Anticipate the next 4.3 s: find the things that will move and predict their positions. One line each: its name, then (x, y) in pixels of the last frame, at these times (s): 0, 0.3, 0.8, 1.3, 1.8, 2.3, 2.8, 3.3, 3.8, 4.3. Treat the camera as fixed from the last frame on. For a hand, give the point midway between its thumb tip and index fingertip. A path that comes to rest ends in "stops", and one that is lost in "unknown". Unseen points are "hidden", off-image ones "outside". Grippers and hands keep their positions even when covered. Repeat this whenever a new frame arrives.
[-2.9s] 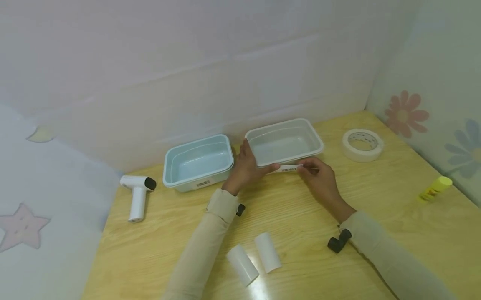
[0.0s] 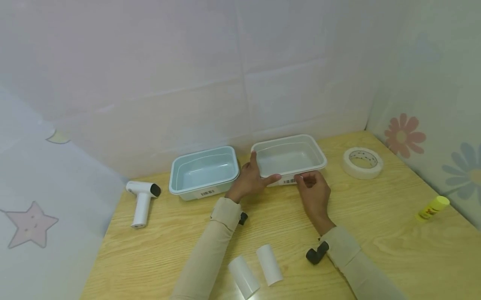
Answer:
right hand: (293, 176) (295, 175) (285, 180) (281, 185) (298, 182) (283, 185) (275, 189) (276, 191) (275, 192) (276, 196)

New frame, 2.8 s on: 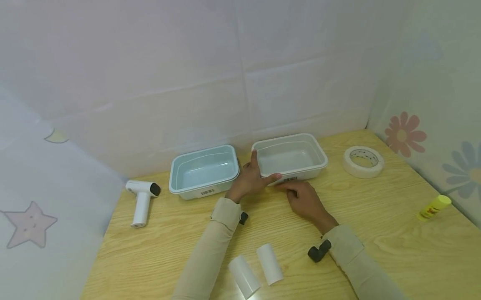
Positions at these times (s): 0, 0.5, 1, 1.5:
left hand: (261, 162) (259, 162) (255, 172) (245, 206)

